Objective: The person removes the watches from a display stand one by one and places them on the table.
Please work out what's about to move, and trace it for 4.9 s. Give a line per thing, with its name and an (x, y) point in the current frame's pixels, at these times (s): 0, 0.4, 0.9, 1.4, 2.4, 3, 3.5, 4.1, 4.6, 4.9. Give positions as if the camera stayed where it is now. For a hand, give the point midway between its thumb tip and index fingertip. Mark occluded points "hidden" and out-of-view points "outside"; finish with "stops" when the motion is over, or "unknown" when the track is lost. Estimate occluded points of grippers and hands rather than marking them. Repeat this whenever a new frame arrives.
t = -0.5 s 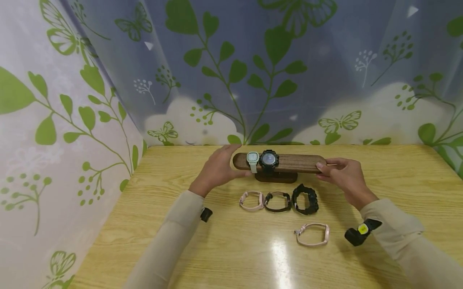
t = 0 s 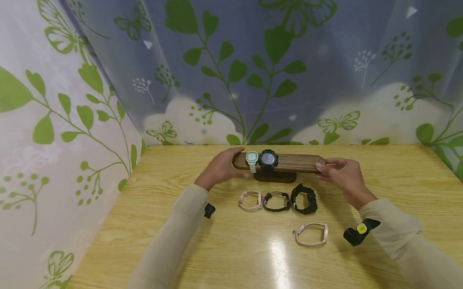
mint green square digital watch: (252, 160) (252, 160) (251, 160) (250, 159) (235, 159) (225, 168) (232, 181) (255, 209) (276, 225) (281, 228)
left hand: (246, 161) (248, 161) (254, 161) (254, 162) (239, 160) (228, 167) (235, 182) (256, 208) (272, 224) (276, 228)

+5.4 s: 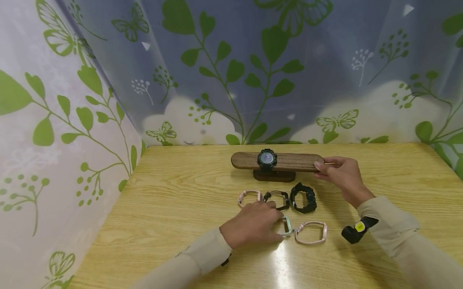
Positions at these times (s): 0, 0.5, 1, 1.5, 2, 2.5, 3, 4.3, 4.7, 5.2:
black round-faced sports watch: (266, 160) (266, 160) (266, 160) (266, 160) (266, 160) (266, 160) (252, 159) (222, 171) (228, 190) (233, 207)
left hand: (275, 228) (280, 226) (269, 174) (259, 160) (260, 161) (266, 160) (254, 162) (222, 172) (227, 190) (236, 205)

